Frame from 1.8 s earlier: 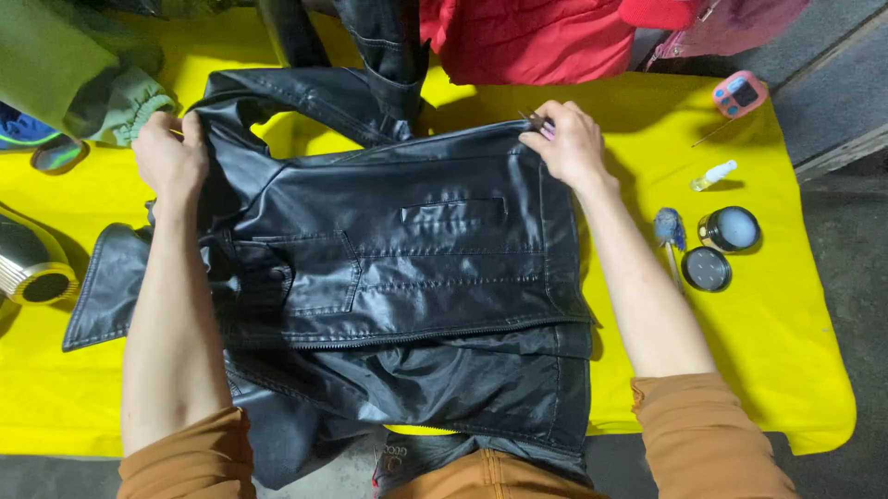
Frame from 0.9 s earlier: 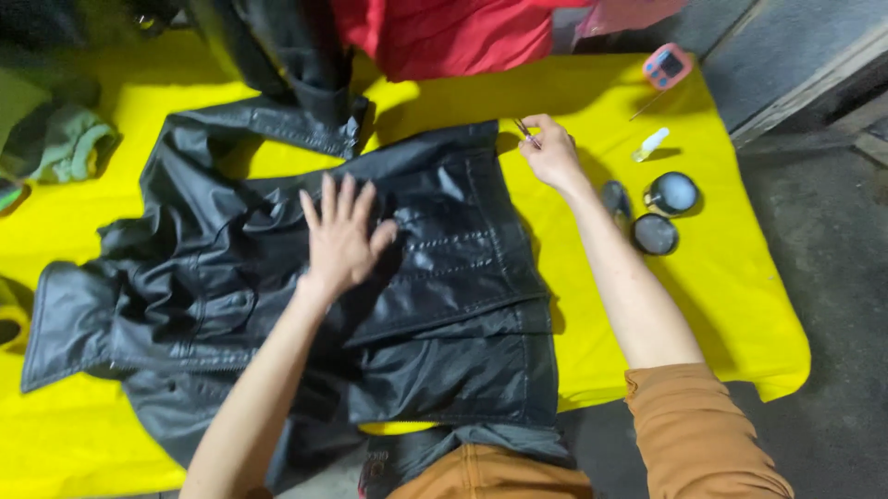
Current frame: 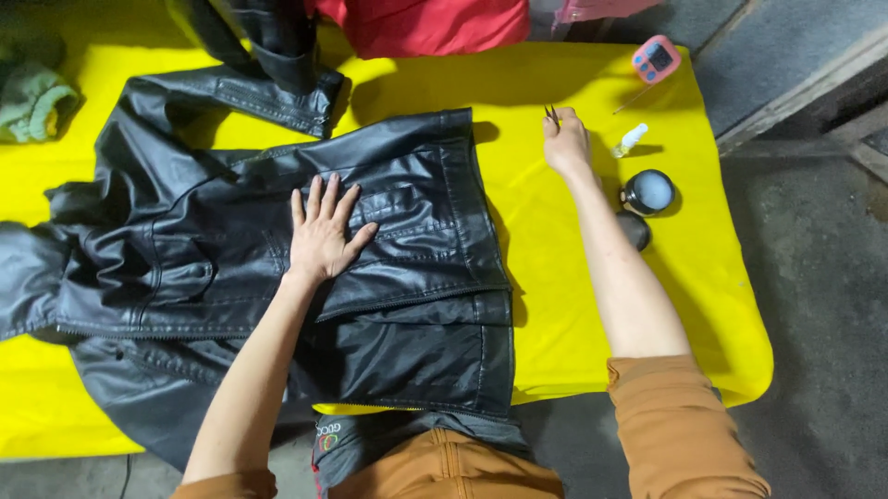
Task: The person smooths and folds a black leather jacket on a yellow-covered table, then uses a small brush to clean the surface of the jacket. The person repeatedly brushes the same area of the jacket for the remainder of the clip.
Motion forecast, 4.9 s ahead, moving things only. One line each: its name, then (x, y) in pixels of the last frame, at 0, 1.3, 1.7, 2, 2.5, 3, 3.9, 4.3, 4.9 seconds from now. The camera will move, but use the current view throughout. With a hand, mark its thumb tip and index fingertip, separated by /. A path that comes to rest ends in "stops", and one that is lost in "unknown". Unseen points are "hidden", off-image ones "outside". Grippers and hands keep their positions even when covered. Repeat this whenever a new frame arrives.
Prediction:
black leather jacket: (284, 284) (284, 284) (284, 284) (284, 284) (304, 295) (310, 297) (298, 240) (302, 263) (315, 258)
small thread snips: (552, 118) hidden hidden outside hidden hidden hidden hidden hidden
right hand: (547, 116)/(546, 115) (344, 286)/(341, 255) (331, 270)/(325, 242) (423, 298)/(410, 267) (503, 361)/(475, 324) (516, 319)/(508, 300) (495, 187)/(517, 165) (540, 307)/(522, 264) (576, 188)/(567, 196)

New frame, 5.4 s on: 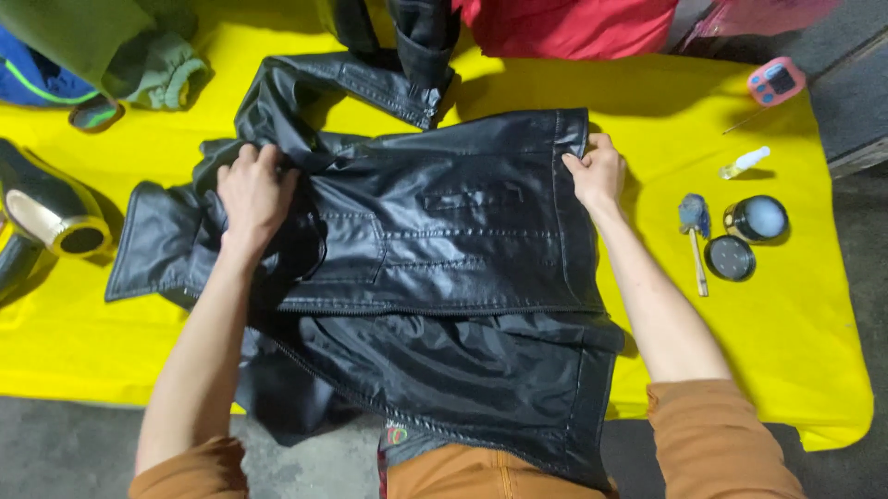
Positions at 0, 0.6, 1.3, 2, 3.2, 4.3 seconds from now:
black leather jacket: (382, 270) (394, 241) (385, 241) (374, 251) (378, 269) (379, 227)
left hand: (296, 175)/(277, 164) (280, 88)/(249, 84) (325, 332)/(328, 288) (322, 361)/(343, 324) (297, 356)/(297, 370) (255, 226)/(238, 234)
right hand: (566, 157)/(584, 142) (496, 121)/(524, 85) (507, 230)/(506, 196) (514, 493)/(473, 397) (627, 379)/(596, 372) (599, 263)/(604, 242)

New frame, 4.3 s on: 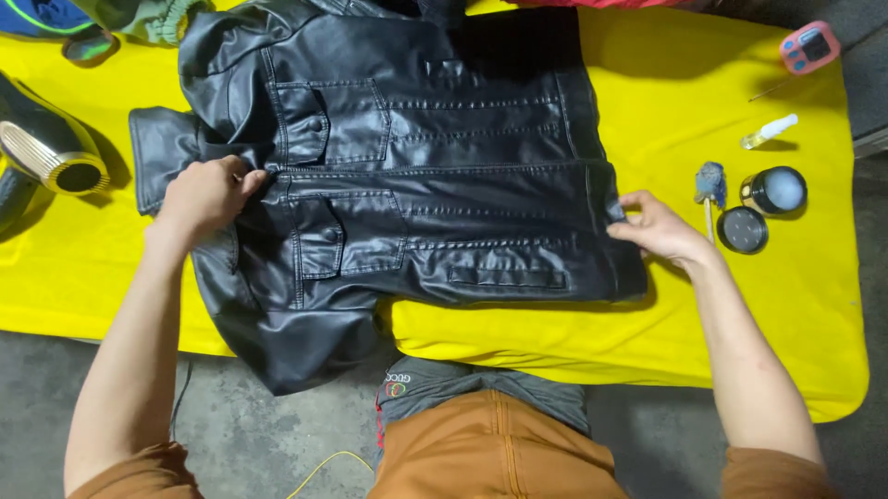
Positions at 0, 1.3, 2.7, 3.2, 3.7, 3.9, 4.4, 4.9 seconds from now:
black leather jacket: (388, 180) (392, 185) (374, 162) (369, 150) (364, 157) stops
left hand: (263, 173)/(245, 180) (324, 58)/(285, 15) (238, 187)/(211, 158) (409, 172)/(384, 131) (397, 182)/(371, 131) (410, 148)/(390, 103) (447, 160)/(433, 118) (423, 154)/(412, 114)
right hand: (609, 228)/(615, 208) (504, 84)/(519, 41) (546, 133)/(547, 118) (540, 128)/(546, 89) (492, 140)/(505, 106) (488, 130)/(503, 95) (461, 163)/(462, 126) (433, 252)/(424, 202)

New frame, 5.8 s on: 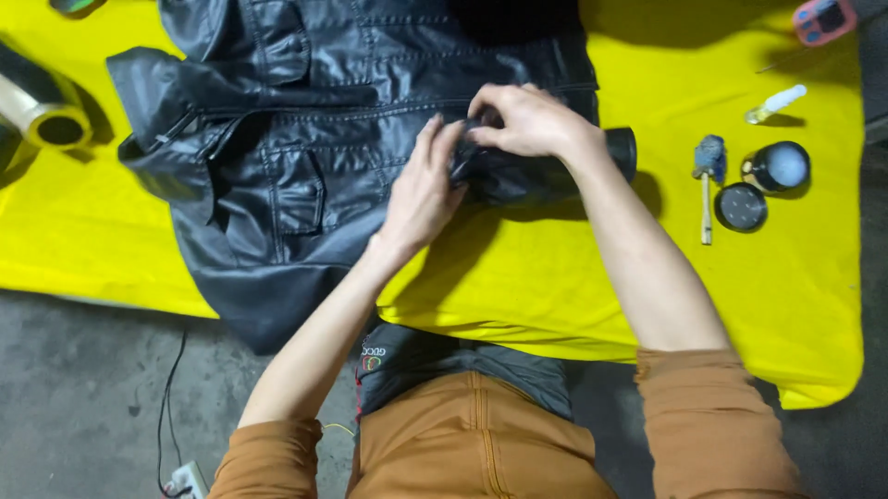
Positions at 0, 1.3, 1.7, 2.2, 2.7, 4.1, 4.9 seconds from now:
black leather jacket: (354, 132) (373, 144) (373, 137) (373, 144) (372, 128) (374, 126) (377, 116)
left hand: (459, 190)/(457, 124) (478, 232)/(478, 214) (485, 223)/(485, 206) (486, 207)/(486, 200) (481, 192)/(478, 188) (446, 276)/(450, 196) (374, 165)/(346, 115)
right hand: (470, 136)/(472, 118) (487, 257)/(490, 211) (520, 233)/(513, 193) (471, 239)/(483, 227) (472, 197)/(481, 211) (456, 297)/(441, 268) (581, 94)/(614, 75)

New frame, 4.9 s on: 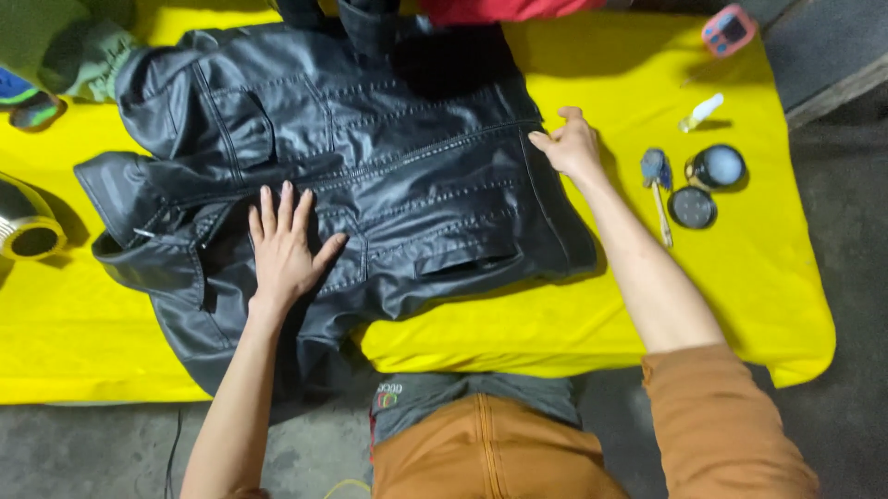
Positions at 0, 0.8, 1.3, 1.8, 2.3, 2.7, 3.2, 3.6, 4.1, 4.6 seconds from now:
black leather jacket: (340, 187) (343, 188) (336, 195) (339, 194) (340, 191) (347, 194) (363, 188) (353, 185) (344, 180) (323, 181)
left hand: (344, 238)/(309, 194) (340, 238)/(307, 196) (340, 233)/(306, 189) (414, 238)/(394, 194) (410, 231)/(392, 186) (401, 191)/(382, 174) (407, 144)/(386, 109) (444, 163)/(433, 131) (480, 248)/(476, 192) (403, 157)/(420, 127)
right hand: (533, 135)/(560, 112) (550, 131)/(558, 131) (548, 141)/(565, 103) (500, 154)/(508, 141) (525, 111)/(526, 115) (543, 126)/(540, 120) (536, 129)/(548, 121) (472, 138)/(476, 111) (499, 147)/(489, 126) (514, 236)/(498, 241)

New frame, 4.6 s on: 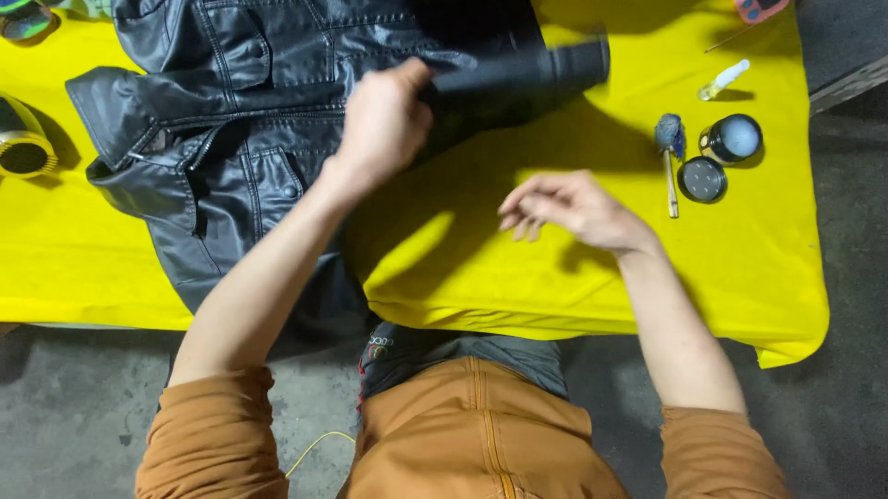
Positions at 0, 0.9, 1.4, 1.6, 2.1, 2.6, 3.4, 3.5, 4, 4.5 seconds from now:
black leather jacket: (326, 132) (342, 140) (340, 145) (342, 138) (351, 128) stops
left hand: (412, 113)/(432, 82) (452, 236)/(466, 221) (463, 253)/(473, 237) (478, 269)/(490, 237) (393, 180)/(375, 139) (344, 142)/(333, 136) (324, 128)/(314, 116) (323, 128)/(314, 117) (323, 128)/(319, 112) (322, 126)/(319, 107)
right hand: (522, 205)/(505, 209) (515, 136)/(495, 132) (593, 91)/(584, 79) (654, 82)/(655, 60) (529, 133)/(522, 105) (529, 118)/(531, 103) (527, 87)/(521, 85) (525, 87)/(523, 78) (517, 86)/(519, 74) (520, 89)/(522, 86)

